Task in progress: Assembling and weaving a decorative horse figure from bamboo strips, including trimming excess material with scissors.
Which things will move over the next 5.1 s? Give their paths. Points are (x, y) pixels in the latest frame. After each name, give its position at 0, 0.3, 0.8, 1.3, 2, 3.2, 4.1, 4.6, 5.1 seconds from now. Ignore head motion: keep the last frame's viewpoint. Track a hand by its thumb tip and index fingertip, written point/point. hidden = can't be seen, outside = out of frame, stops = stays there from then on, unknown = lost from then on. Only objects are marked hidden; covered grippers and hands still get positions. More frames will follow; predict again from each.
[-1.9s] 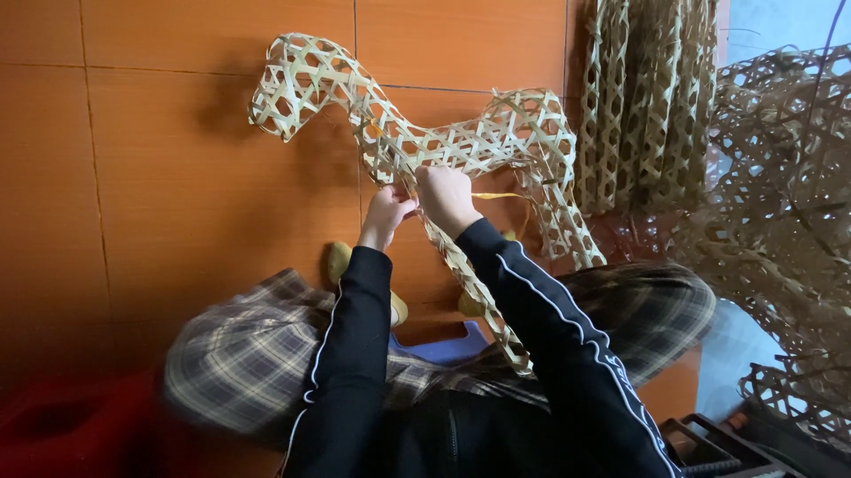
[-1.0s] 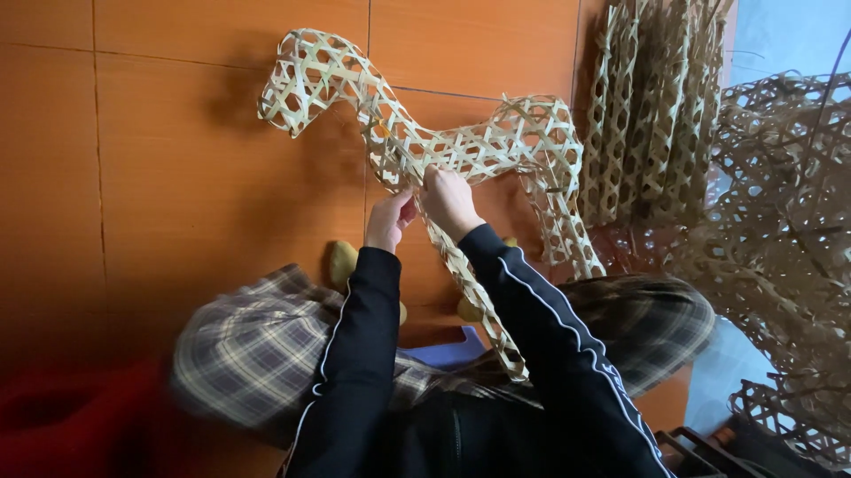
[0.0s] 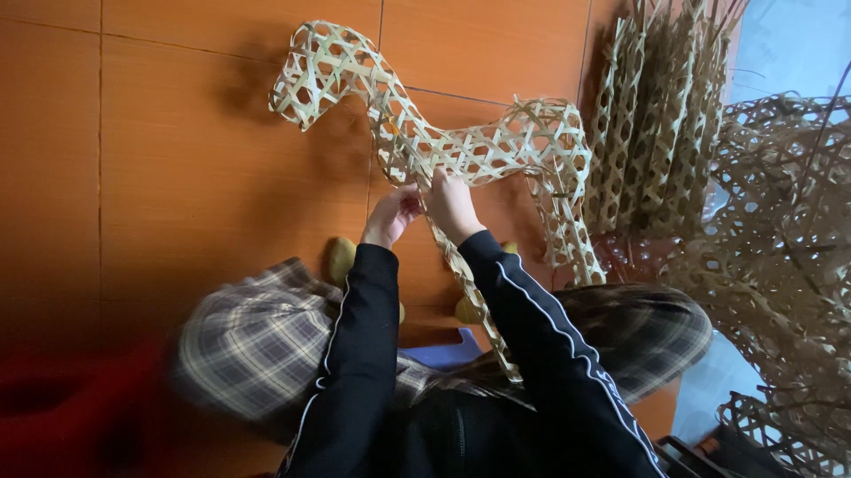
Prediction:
yellow binding strip: hidden hidden hidden (479, 221) (491, 211) (498, 215) stops
left hand: (418, 181)/(415, 192) (421, 185)/(415, 192) (416, 193)/(412, 193) (415, 192)/(416, 192) (411, 191)/(415, 195) (405, 190)/(409, 173) (414, 177)/(420, 176) stops

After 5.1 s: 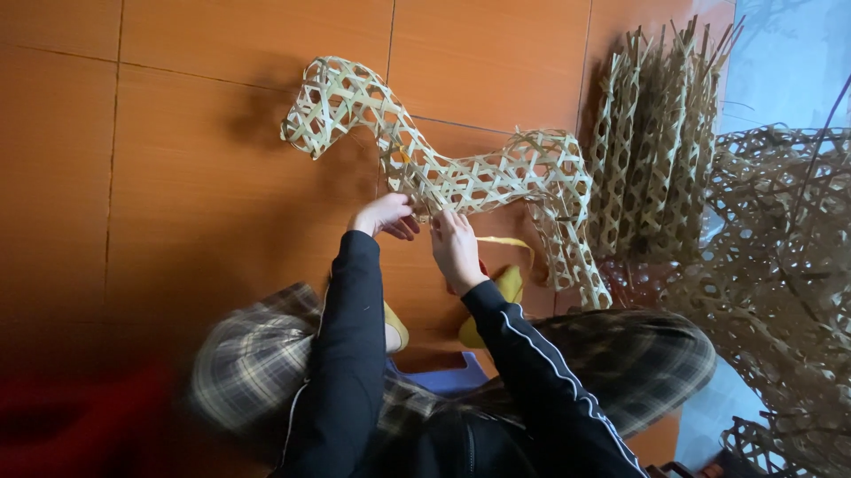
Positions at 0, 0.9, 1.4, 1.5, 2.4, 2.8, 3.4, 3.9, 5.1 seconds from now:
yellow binding strip: (499, 240) (505, 253) (508, 283) (507, 284) (512, 284) (514, 271) hidden hidden (496, 264)
right hand: (431, 229)/(435, 224) (441, 229)/(433, 217) (433, 227)/(428, 211) (429, 231)/(427, 212) (438, 226)/(430, 213) (430, 218)/(443, 208) (435, 205)/(437, 221) (434, 206)/(439, 225) (436, 227)/(447, 225)

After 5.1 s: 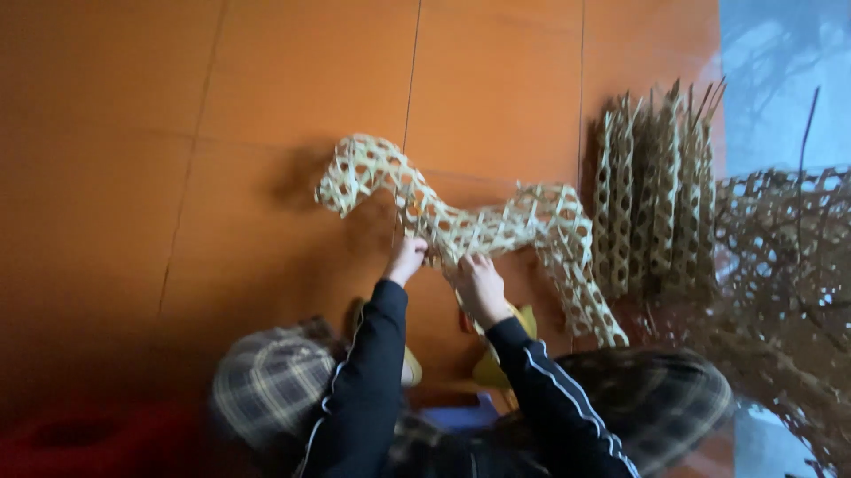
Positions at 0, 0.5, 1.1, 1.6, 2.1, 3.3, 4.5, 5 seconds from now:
yellow binding strip: (512, 312) (509, 308) (508, 306) (505, 307) (507, 304) hidden (494, 293) (485, 292)
left hand: (422, 253)/(430, 249) (420, 255)/(433, 255) (423, 253)/(432, 253) (414, 247)/(419, 244) (427, 255)/(432, 263) (428, 241)/(425, 249) (451, 256)/(459, 247) (453, 251)/(449, 245)
right hand: (450, 277)/(460, 275) (451, 273)/(459, 271) (448, 270)/(456, 265) (445, 269)/(445, 256) (445, 270)/(449, 264) (458, 274)/(451, 254) (460, 248)/(452, 247) (455, 257)/(462, 257)

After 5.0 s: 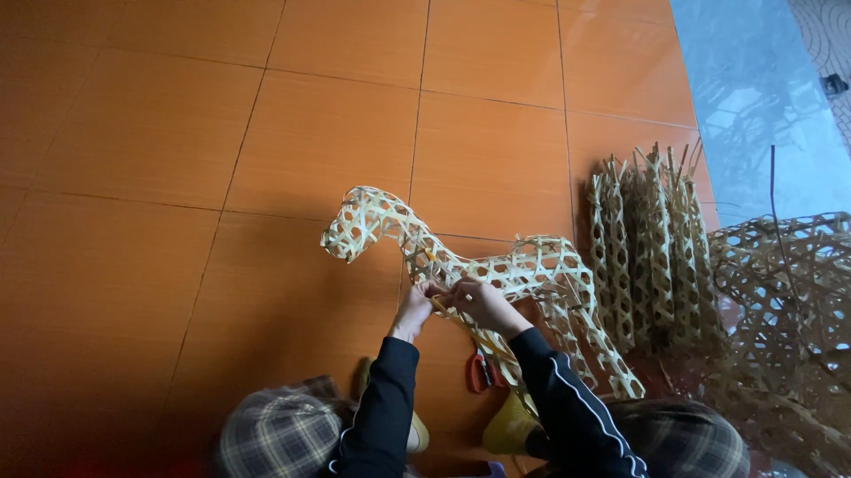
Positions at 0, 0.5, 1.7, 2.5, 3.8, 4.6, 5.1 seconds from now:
yellow binding strip: (484, 337) hidden (459, 323) (535, 316) (506, 301) (511, 295) (507, 290)
right hand: (453, 304)/(459, 303) (455, 293)/(443, 279) (459, 289)/(466, 291) (450, 297)/(445, 295) (453, 301)/(442, 293) (455, 303)/(457, 305) (455, 292)/(461, 297)

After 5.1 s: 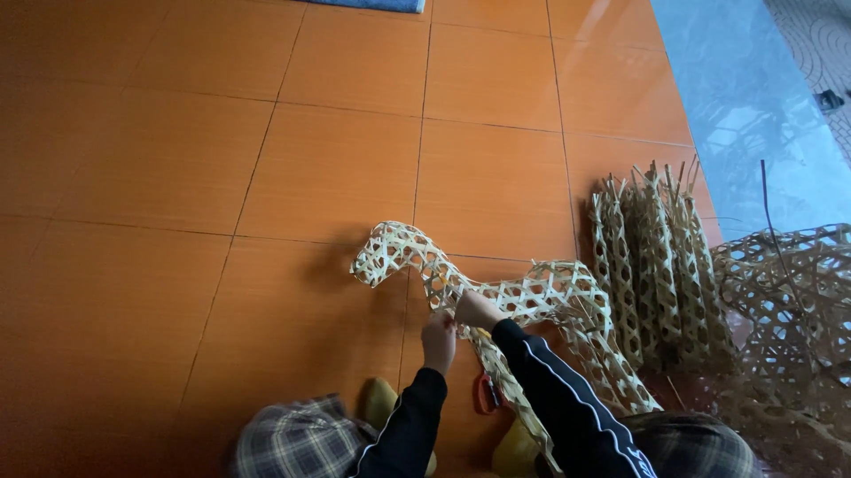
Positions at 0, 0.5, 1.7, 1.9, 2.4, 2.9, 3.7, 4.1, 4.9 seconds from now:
yellow binding strip: (513, 306) (509, 302) (475, 293) (474, 292) (476, 297) (459, 313) (471, 302) (480, 299) (518, 323)
red-handled scissors: (487, 389) (487, 389) (481, 382) (479, 374) (530, 392) (507, 340) (474, 322) (471, 323) hidden
left hand: (452, 319)/(450, 321) (450, 320)/(451, 324) (444, 323)/(437, 328) (448, 316)/(435, 308) (450, 311)/(445, 308) (443, 310)/(441, 306) (461, 309)/(457, 309) (461, 309)/(458, 310) (501, 333)/(500, 335)
right hand: (462, 309)/(468, 314) (451, 285)/(452, 290) (488, 410)/(486, 388) (491, 409)/(488, 382) (520, 398)/(528, 397) (517, 366)/(517, 339) (475, 332)/(481, 321) (475, 331)/(480, 324) (516, 416)/(514, 416)

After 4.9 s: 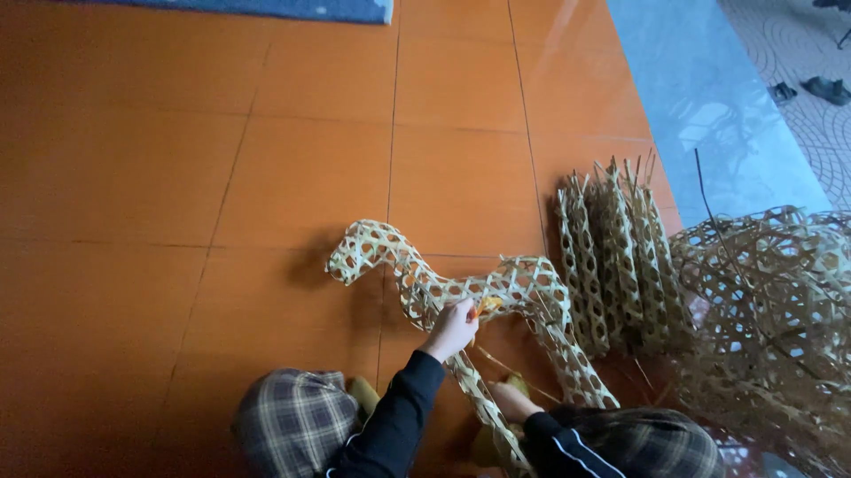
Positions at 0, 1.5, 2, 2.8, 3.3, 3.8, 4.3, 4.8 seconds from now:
woven bamboo horse figure: (459, 295) (459, 295) (452, 283) (445, 284) (444, 284) (439, 282) (442, 287) (443, 288)
yellow binding strip: (511, 372) (476, 332) (443, 338) (449, 330) (452, 317) (470, 340) (473, 351) hidden
left hand: (473, 316)/(471, 317) (410, 324)/(408, 325) (409, 321)/(413, 325) (407, 317)/(411, 325) (414, 328)/(418, 334) (414, 321)/(421, 328) (425, 336)/(429, 342) (431, 343)/(436, 342)
right hand: (490, 398)/(489, 398) (475, 339)/(475, 350) (442, 346)/(433, 338) (448, 341)/(443, 332) (445, 319)/(445, 315) (431, 310)/(432, 313) (440, 314)/(439, 321) (446, 314)/(442, 306)

